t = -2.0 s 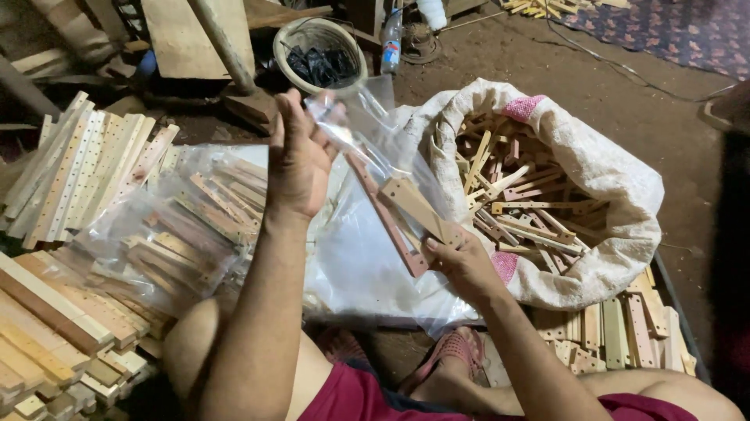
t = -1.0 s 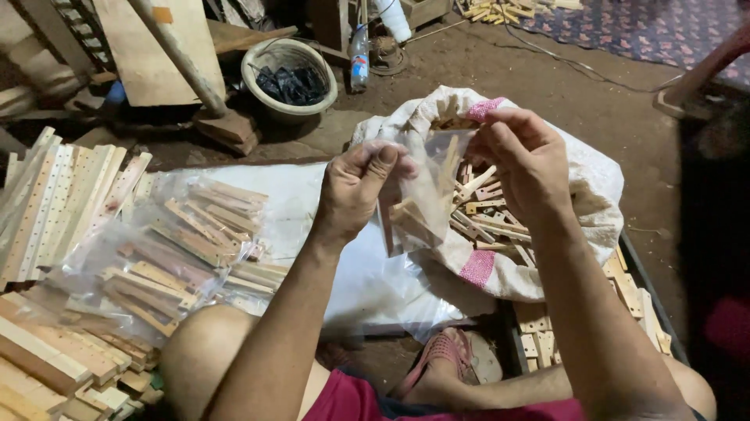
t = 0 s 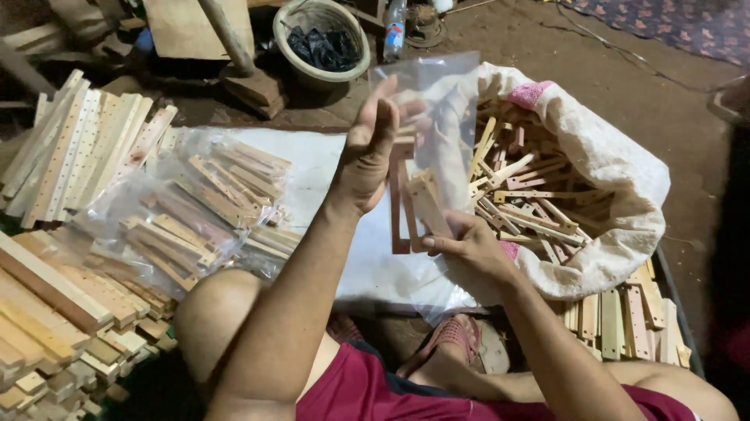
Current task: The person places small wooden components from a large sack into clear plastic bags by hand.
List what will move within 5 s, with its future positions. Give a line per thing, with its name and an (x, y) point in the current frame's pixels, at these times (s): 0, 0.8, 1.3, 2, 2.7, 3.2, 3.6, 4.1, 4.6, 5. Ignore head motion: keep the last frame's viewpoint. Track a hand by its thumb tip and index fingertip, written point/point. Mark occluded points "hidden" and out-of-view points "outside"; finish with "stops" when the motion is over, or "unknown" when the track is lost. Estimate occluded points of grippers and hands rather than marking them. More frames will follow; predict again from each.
clear plastic bag of pink and tan wooden slats: (420, 181) (244, 197) (197, 224) (185, 238) stops
clear plastic bag: hidden hidden hidden hidden (375, 239) (375, 240) (436, 206) (508, 225) (518, 216) (519, 222)
left hand: (391, 107)/(403, 101) (240, 202)/(237, 207) (191, 224)/(152, 226) (371, 164)/(374, 169) (353, 182)/(352, 185) (344, 178)/(343, 185) (389, 145)/(451, 183) (496, 223)/(511, 209) (522, 189)/(487, 173) (502, 197)/(501, 204)
right hand: (424, 248)/(426, 233) (273, 230)/(283, 219) (225, 255)/(228, 247) (420, 231)/(429, 230) (397, 252)/(401, 262) (411, 225)/(409, 231) (461, 245)/(447, 238) (549, 211)/(532, 203) (539, 218)/(549, 218) (540, 215)/(553, 231)

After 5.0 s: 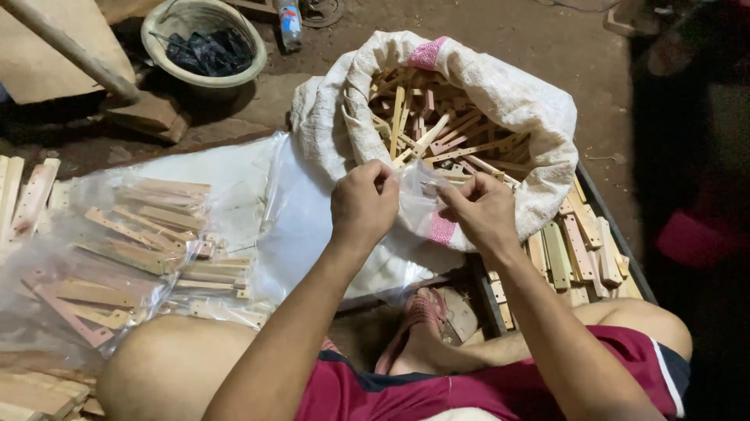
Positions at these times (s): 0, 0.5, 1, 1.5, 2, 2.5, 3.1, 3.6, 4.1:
clear plastic bag: (416, 201) (429, 210) (440, 211) (451, 205) (461, 211) (470, 196) (470, 190) (480, 193) (477, 193)
short pinkish wooden slat: hidden hidden hidden (596, 227) (499, 192) (505, 170) (482, 195) (466, 212) (459, 211)
short brown wooden slat: hidden hidden hidden hidden hidden hidden hidden (532, 251) (608, 239)
left hand: (392, 181)/(394, 187) (429, 192)/(426, 198) (435, 186)/(433, 188) (444, 179)/(443, 179) (454, 178)/(454, 179) (449, 162)/(450, 162) (467, 161)/(471, 155) (471, 161)/(470, 160) (467, 165)/(466, 161)
right hand: (436, 189)/(451, 202) (430, 198)/(437, 222) (561, 230)/(568, 232) (610, 240)/(599, 249) (524, 189)/(528, 185) (525, 154)/(531, 151) (489, 194)/(501, 210) (517, 262)/(541, 266) (648, 229)/(649, 242)

